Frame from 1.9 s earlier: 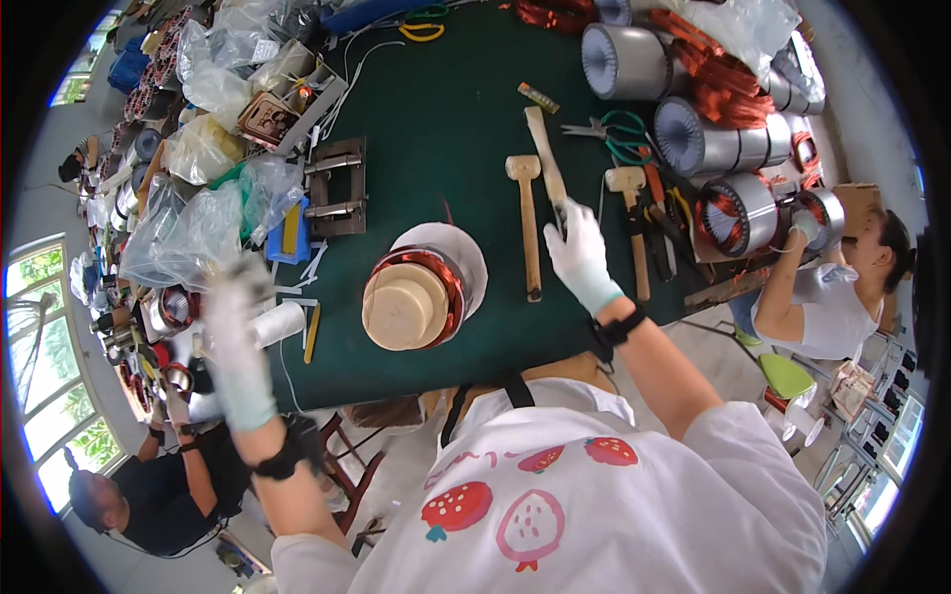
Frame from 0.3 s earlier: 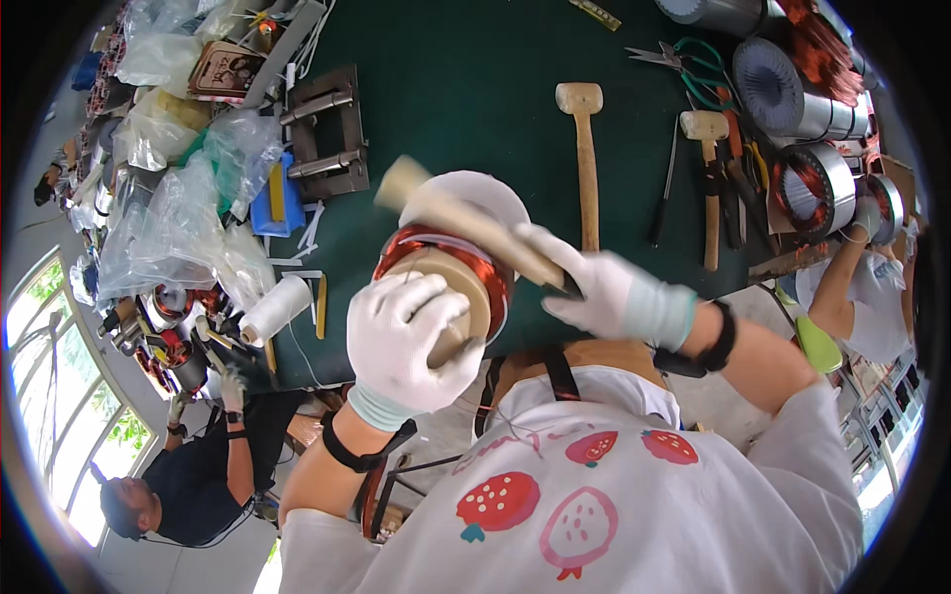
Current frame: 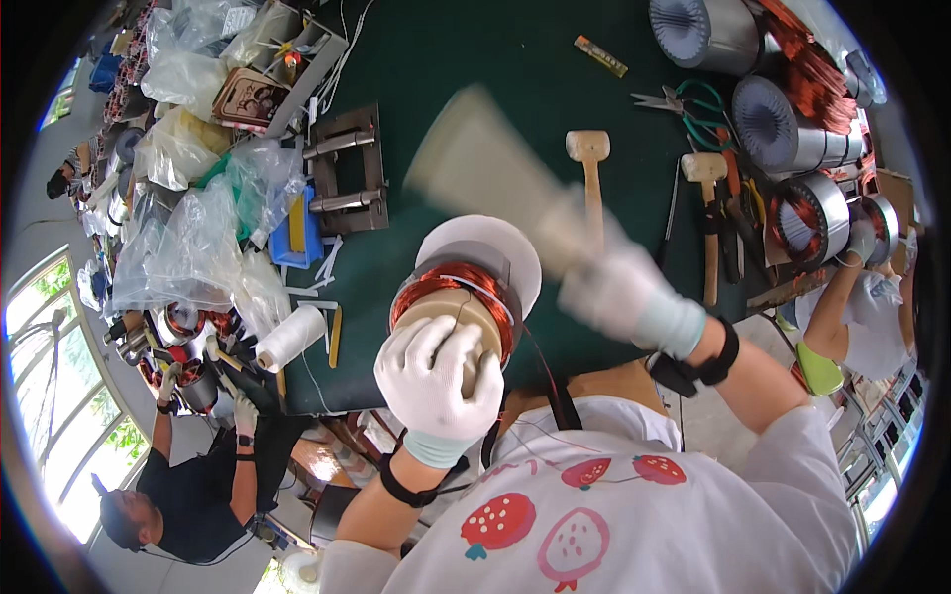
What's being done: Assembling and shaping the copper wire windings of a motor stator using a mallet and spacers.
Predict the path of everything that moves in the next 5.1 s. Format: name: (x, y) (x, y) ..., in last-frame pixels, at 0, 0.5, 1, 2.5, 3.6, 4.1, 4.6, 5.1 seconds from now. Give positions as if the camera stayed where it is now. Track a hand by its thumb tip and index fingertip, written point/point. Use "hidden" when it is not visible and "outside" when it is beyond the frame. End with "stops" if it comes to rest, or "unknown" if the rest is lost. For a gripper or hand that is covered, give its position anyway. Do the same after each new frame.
motor stator with copper windings: (458, 294) (452, 288) (449, 286) (464, 278) (471, 283) (474, 283) (472, 288) (471, 291)
beige stepped shaping plug: (450, 333) (443, 330) (437, 321) (454, 318) (466, 318) (470, 323) (458, 321) (447, 324)
flat wooden paddle with black tape: (498, 181) (499, 110) (458, 246) (624, 93) (502, 234) (583, 76) (483, 250) (503, 76)
left hand: (473, 356)/(469, 326) (468, 364)/(462, 337) (475, 372)/(485, 346) (477, 340)/(455, 292) (477, 340)/(479, 307) (489, 370)/(501, 339) (504, 351)/(501, 334) (505, 357)/(496, 337)
right hand: (595, 255)/(602, 184) (585, 228)/(553, 150) (562, 261)/(513, 211) (594, 141)/(585, 65) (580, 279)/(561, 213) (601, 176)/(589, 104) (593, 255)/(550, 197) (581, 187)/(558, 116)

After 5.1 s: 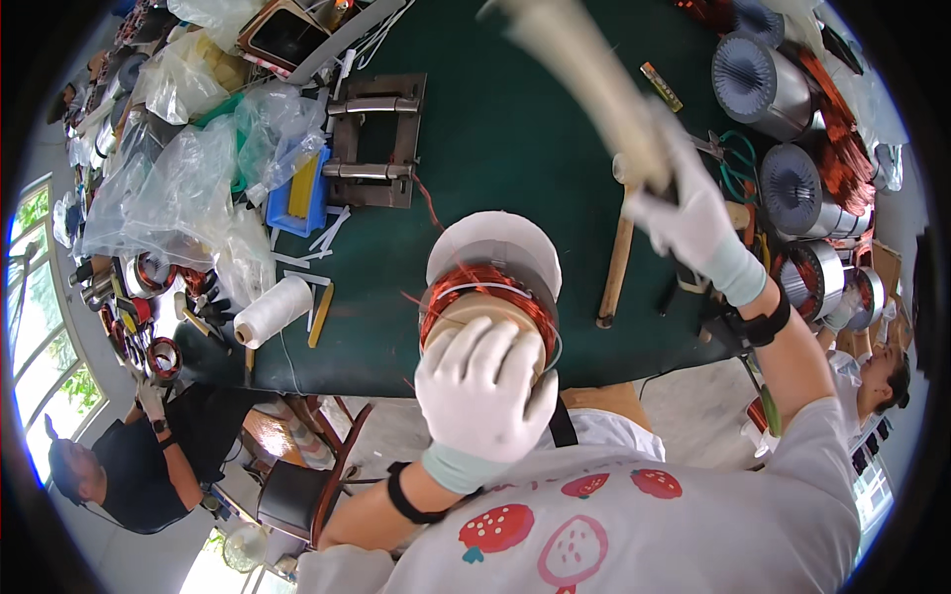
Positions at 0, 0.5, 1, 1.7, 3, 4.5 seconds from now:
motor stator with copper windings: (490, 294) (488, 302) (486, 288) (486, 288) (469, 301) (483, 323)
beige stepped shaping plug: (484, 334) (479, 334) (468, 358) (290, 476) (273, 269) (273, 269)
flat wooden paddle with black tape: (594, 86) (489, 258) (588, 211) (686, 162) stops
left hand: (534, 374)/(535, 355) (526, 403)/(530, 383) (483, 400)/(454, 338) (325, 490)/(241, 456) (528, 332)/(496, 344) (403, 364)/(410, 343)
right hand: (639, 217)/(628, 140) (600, 283)/(547, 217) (659, 278)/(634, 212) (639, 364)/(628, 336) (569, 328)/(564, 308) (537, 382)/(531, 351)

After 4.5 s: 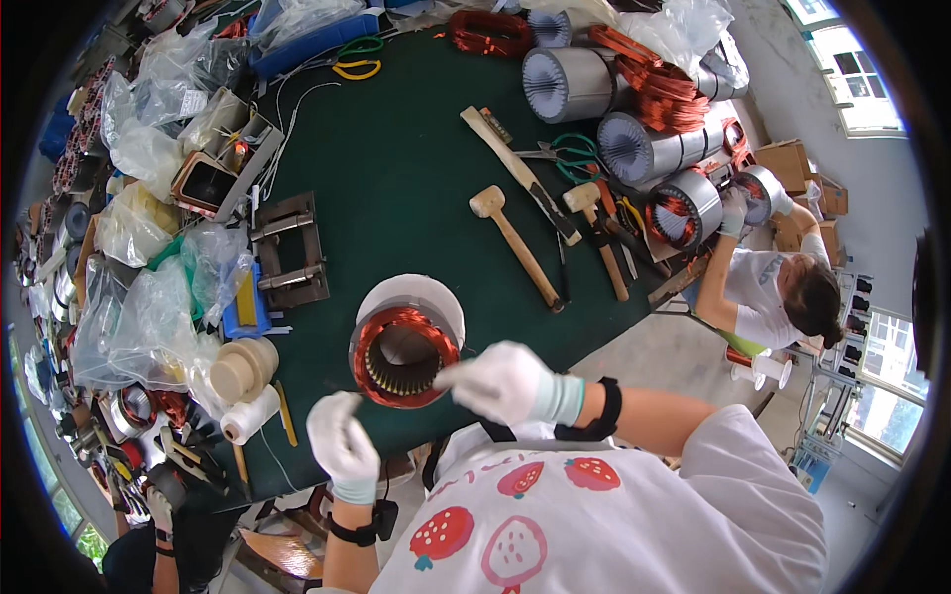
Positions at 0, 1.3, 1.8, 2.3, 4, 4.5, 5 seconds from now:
motor stator with copper windings: (404, 353) (408, 352) (404, 356) (397, 354) (407, 335) stops
wooden-handled mallet: (513, 241) hidden (457, 385) (545, 169) (505, 190) (478, 342) (509, 103)
left hand: (356, 404)/(357, 387) (429, 387)/(360, 360) (414, 400)/(348, 353) (431, 393)/(343, 368) (432, 386)/(351, 350) (440, 391)/(359, 345) (450, 386)/(371, 347)
right hand: (464, 384)/(449, 363) (592, 351)/(580, 362) (532, 381)/(526, 396) (574, 294)/(563, 312) (563, 277)/(565, 291) (543, 354)/(559, 341) (555, 217)/(557, 233)

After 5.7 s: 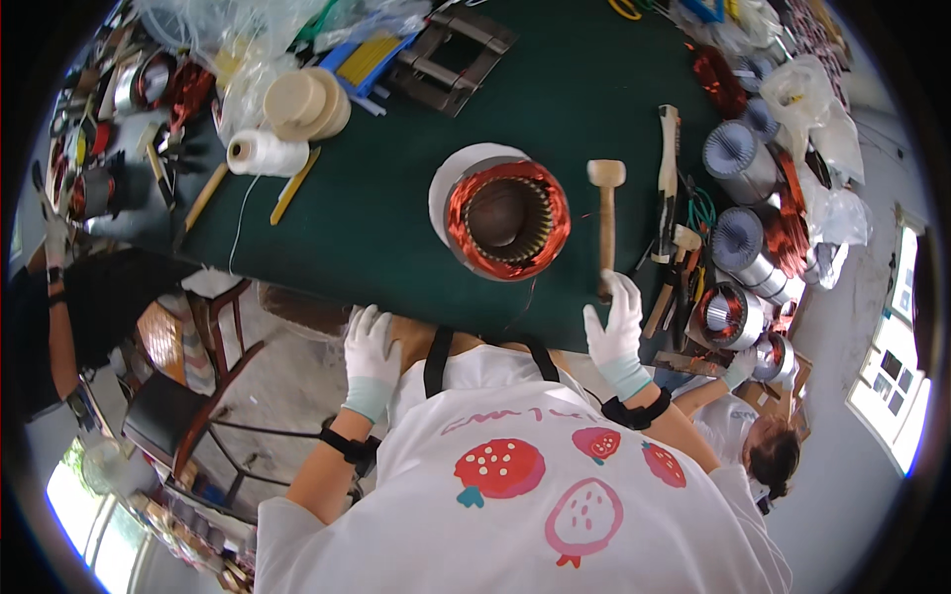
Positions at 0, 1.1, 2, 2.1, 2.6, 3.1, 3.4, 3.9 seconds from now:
left hand: (394, 345)/(389, 319) (436, 366)/(427, 353) (414, 419)/(398, 416) (450, 446)/(447, 450) (431, 477)/(434, 475) (321, 415)/(317, 410) (445, 350)/(442, 343) (420, 313)/(418, 309)
right hand: (595, 307)/(612, 271) (605, 145)/(549, 135) (609, 161)/(581, 122) (624, 167)/(600, 128) (595, 165)/(569, 139) (608, 152)/(595, 120) (648, 180)/(645, 137) (701, 305)/(722, 279)

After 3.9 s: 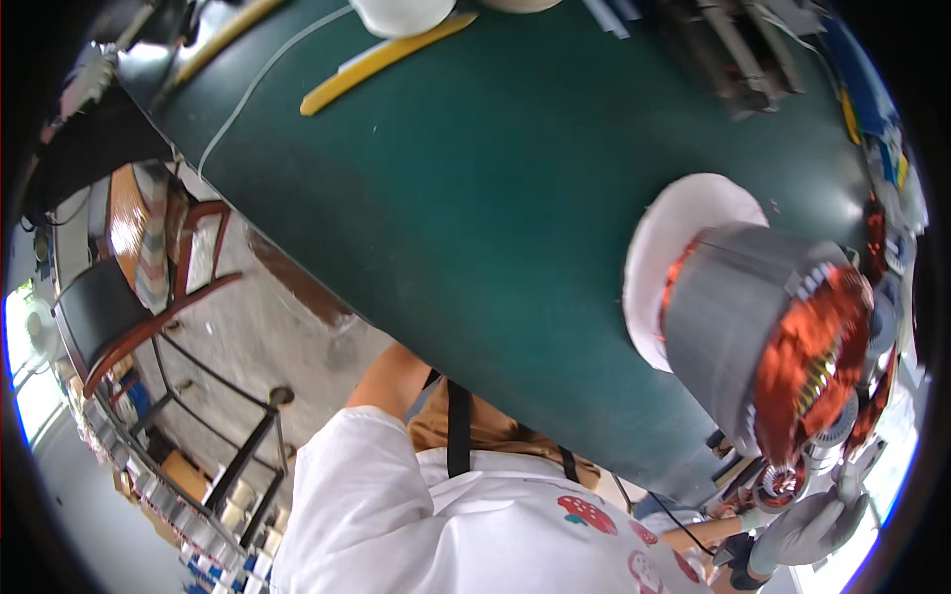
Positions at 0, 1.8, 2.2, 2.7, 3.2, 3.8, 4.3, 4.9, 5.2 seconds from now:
motor stator with copper windings: (765, 339) (671, 343) (696, 372) (665, 285) (673, 317) (688, 343) (687, 335) (689, 335) (702, 351)
mallet with black-taped handle: (776, 434) (776, 434) (776, 434) (792, 384) (782, 399) stops
long thin metal lacing needle: hidden hidden hidden hidden hidden hidden (862, 469) (827, 487) (865, 417)
narrow white sleeve strip: hidden hidden hidden hidden hidden hidden (855, 448) (810, 451) (845, 365)
left hand: (447, 337)/(445, 330) (672, 191)/(689, 202) (704, 236)/(717, 244) (713, 242)/(726, 250) (729, 246)/(741, 248) (713, 232)/(729, 226) (622, 208)/(645, 189) (588, 182)/(612, 171) (589, 167)/(614, 172)
right hand: (829, 509)/(858, 489) (731, 355)/(733, 316) (728, 383)/(733, 353) (788, 368)/(802, 366) (797, 399)/(795, 400) (787, 403)/(785, 398) (846, 466)/(850, 461) (827, 475)/(834, 469) (862, 408)/(867, 400)

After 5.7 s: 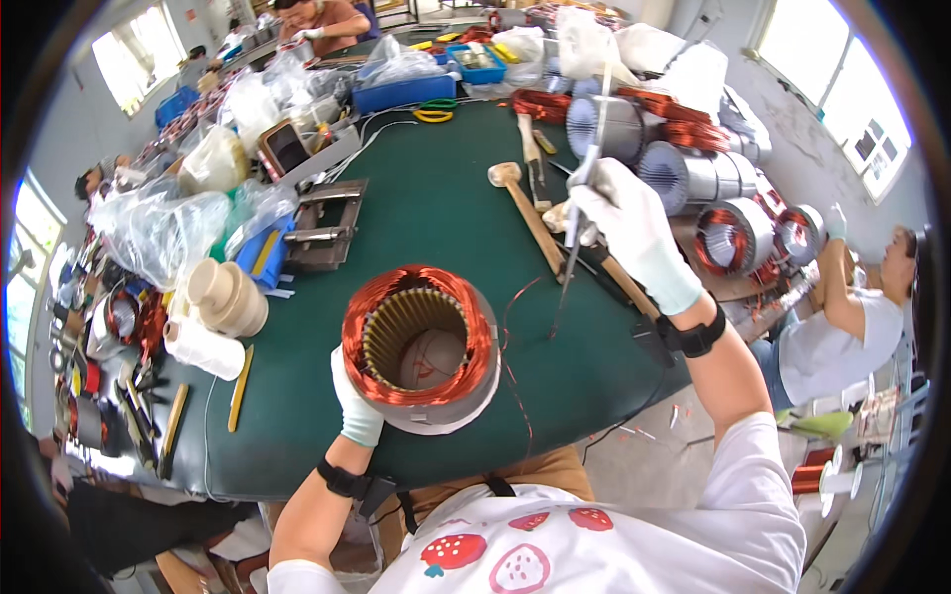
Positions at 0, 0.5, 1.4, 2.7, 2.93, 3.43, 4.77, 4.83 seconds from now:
long thin metal lacing needle: (584, 193) (618, 254) (645, 329) (617, 325) (624, 324) (549, 278) (617, 295) (616, 293)
narrow white sleeve strip: (574, 220) (518, 266) stops
white insulation paper strip: hidden hidden hidden (296, 292) (298, 287) (467, 426) (567, 409) (570, 393)
left hand: (357, 341)/(374, 334) (349, 295)/(335, 271) (351, 261)/(339, 250) (308, 306)/(285, 277) (311, 301)/(301, 277) (428, 454)/(428, 406) (244, 358)/(191, 347) (208, 331)/(149, 330)
right hand: (581, 190)/(574, 186) (635, 200)/(627, 178) (625, 324)/(607, 322) (606, 318)/(585, 320) (607, 317)/(587, 319) (530, 426)/(512, 388) (571, 391)/(574, 399) (577, 376)/(580, 383)

